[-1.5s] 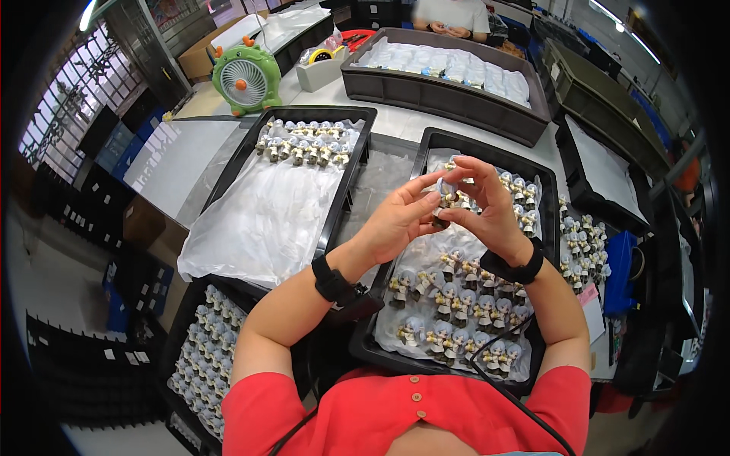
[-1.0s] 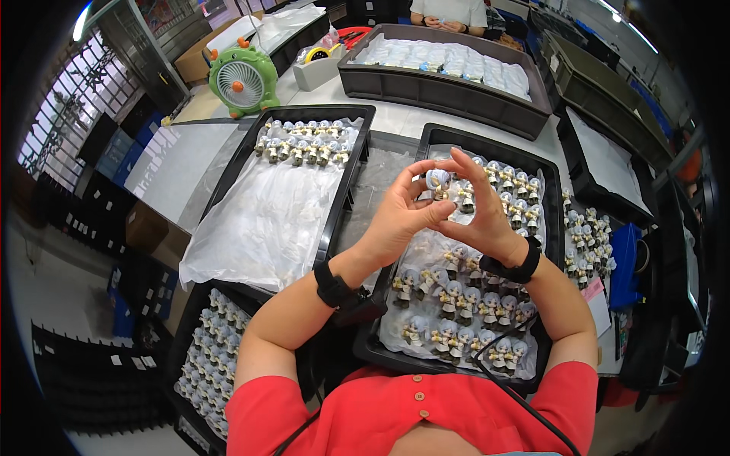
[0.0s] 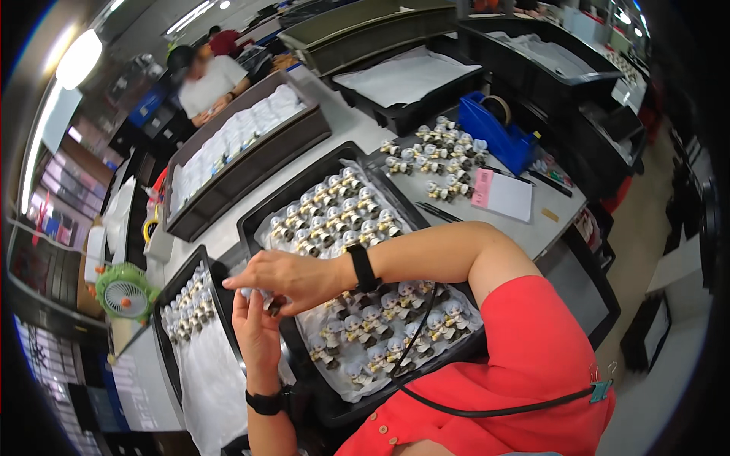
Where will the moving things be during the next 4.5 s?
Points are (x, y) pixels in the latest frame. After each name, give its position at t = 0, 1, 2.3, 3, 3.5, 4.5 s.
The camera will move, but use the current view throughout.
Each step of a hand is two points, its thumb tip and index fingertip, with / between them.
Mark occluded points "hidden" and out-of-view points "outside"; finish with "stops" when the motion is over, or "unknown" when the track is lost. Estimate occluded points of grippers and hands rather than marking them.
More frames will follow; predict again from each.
small white and gold figurine: (265, 301) (265, 285) (263, 280) (213, 309) (229, 317) (313, 295)
left hand: (252, 294)/(250, 277) (264, 284)/(261, 260) (237, 285)/(262, 253) (208, 299)/(202, 296) (228, 308)/(222, 306) (240, 397)/(229, 377)
right hand: (278, 306)/(229, 286) (283, 298)/(234, 263) (289, 305)/(235, 238) (284, 277)/(247, 224) (287, 263)/(252, 225) (281, 293)/(280, 300)

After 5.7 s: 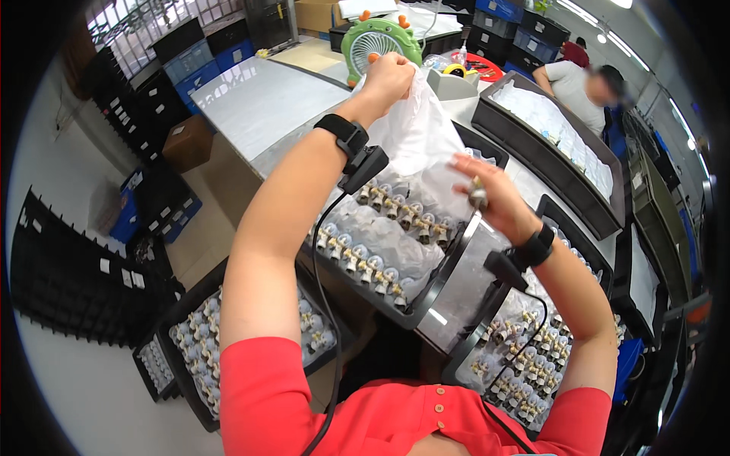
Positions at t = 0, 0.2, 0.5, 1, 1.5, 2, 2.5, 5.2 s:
small white and gold figurine: (478, 195) (510, 164) (514, 157) (505, 175) (464, 195) (469, 203) hidden (480, 210)
white plastic liner sheet: (415, 135) (444, 129) (450, 120) (452, 139) stops
left hand: (410, 69)/(411, 68) (448, 75)/(444, 54) (451, 175)/(464, 149) (486, 191)/(482, 179) (457, 204)/(450, 183) (454, 208)/(452, 192) (535, 193)/(531, 179) unknown
right hand: (461, 162)/(453, 156) (504, 144)/(502, 139) (518, 140)/(525, 147) (492, 179)/(488, 152) (517, 218)/(515, 194) (558, 260)/(550, 241) (542, 272)/(550, 254) (531, 281)/(538, 252)

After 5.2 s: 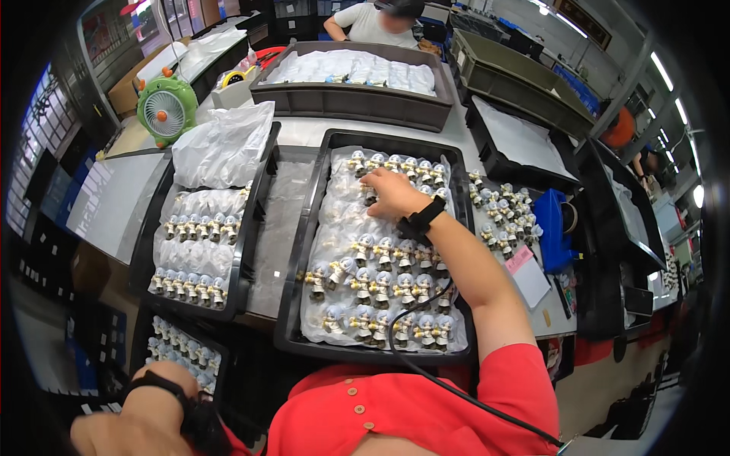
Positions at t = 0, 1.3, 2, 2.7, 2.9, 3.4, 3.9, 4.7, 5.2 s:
small white and gold figurine: (371, 194) (324, 175) (325, 178) (325, 180) (323, 188) (324, 185) (319, 186) (245, 190) (235, 191)
right hand: (373, 211)/(365, 182) (333, 211)/(339, 142) (336, 205)/(338, 144) (331, 212)/(342, 137) (333, 214)/(326, 151) (326, 218)/(337, 143) (332, 216)/(335, 145) (354, 185)/(353, 143) (393, 195)/(395, 177)

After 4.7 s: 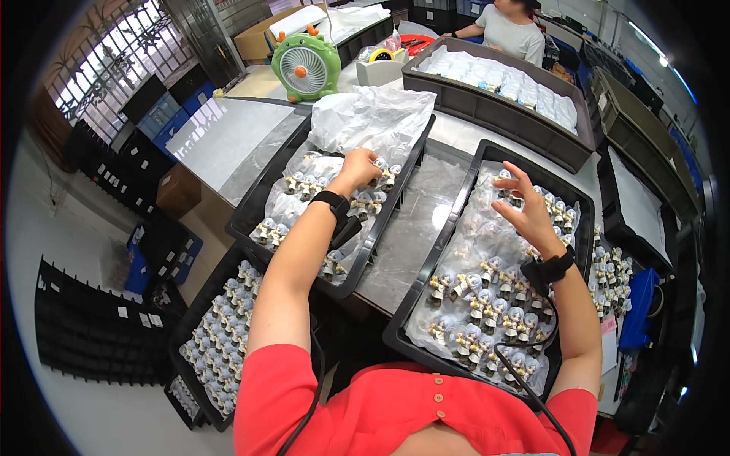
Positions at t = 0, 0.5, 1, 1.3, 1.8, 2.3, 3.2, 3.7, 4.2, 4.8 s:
small white and gold figurine: hidden (527, 212) (507, 191) (493, 195) (487, 198) (486, 198) (490, 196) (485, 211) (484, 206) (484, 203)
left hand: (378, 173)/(373, 160) (401, 150)/(397, 136) (483, 210)/(485, 186) (487, 211)/(487, 176) (479, 199)/(482, 176) (475, 196)/(475, 176) (470, 192)/(476, 175) (480, 197)/(500, 206) (483, 207)/(498, 197) (474, 192)/(496, 188)
right hand: (496, 205)/(506, 164) (521, 224)/(527, 206) (505, 209)/(511, 167) (490, 218)/(505, 160) (478, 230)/(504, 158) (477, 229)/(501, 158) (478, 229)/(509, 157) (470, 240)/(498, 171) (470, 230)/(485, 181) (471, 235)/(489, 177)

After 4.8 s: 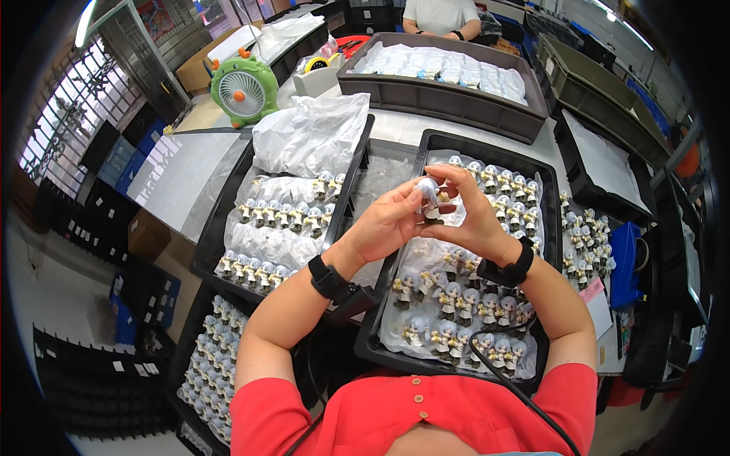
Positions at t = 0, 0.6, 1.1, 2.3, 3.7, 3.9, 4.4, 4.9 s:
small white and gold figurine: (429, 198) (431, 189) (370, 175) (308, 181) stops
small white and gold figurine: (490, 177) (490, 177) (490, 177) (490, 177) (490, 177) (494, 178) (494, 175) (433, 191)
left hand: (419, 188)/(444, 178) (418, 195)/(437, 175) (366, 174)/(370, 163) (307, 181)/(303, 173) (294, 155)/(287, 148) (347, 137)/(350, 128) (430, 215)/(437, 205) (422, 198)/(418, 188)
right hand: (426, 231)/(432, 169) (432, 212)/(431, 160) (432, 224)/(428, 170) (440, 218)/(432, 193) (491, 184)/(498, 169) (489, 194)/(495, 162) (480, 190)/(488, 160) (433, 222)/(435, 172)

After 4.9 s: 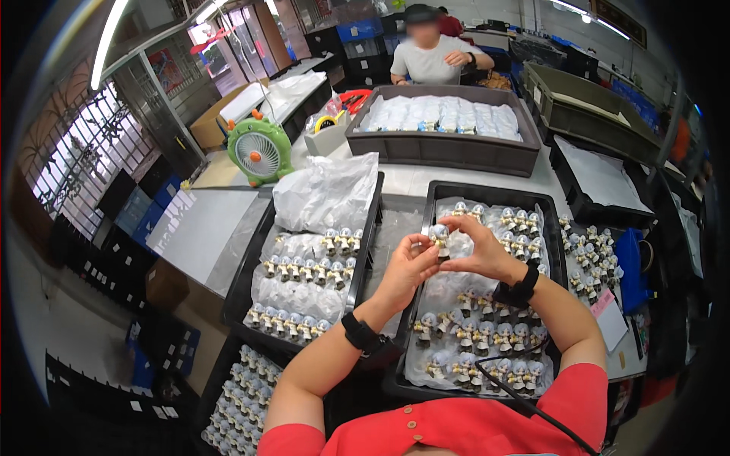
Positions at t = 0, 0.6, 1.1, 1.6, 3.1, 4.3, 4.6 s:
small white and gold figurine: (439, 241) (441, 241) (433, 249) (432, 252) (430, 249) (315, 232) (319, 237)
left hand: (433, 246)/(428, 237) (439, 251)/(426, 227) (438, 248)/(429, 228) (432, 244)/(440, 228) (414, 228)/(443, 224) (321, 232)/(313, 221) (321, 234)/(317, 224)
right hand: (445, 266)/(442, 221) (441, 268)/(438, 217) (442, 277)/(437, 227) (441, 272)/(435, 226) (438, 272)/(443, 207) (448, 254)/(444, 240) (457, 238)/(456, 226)

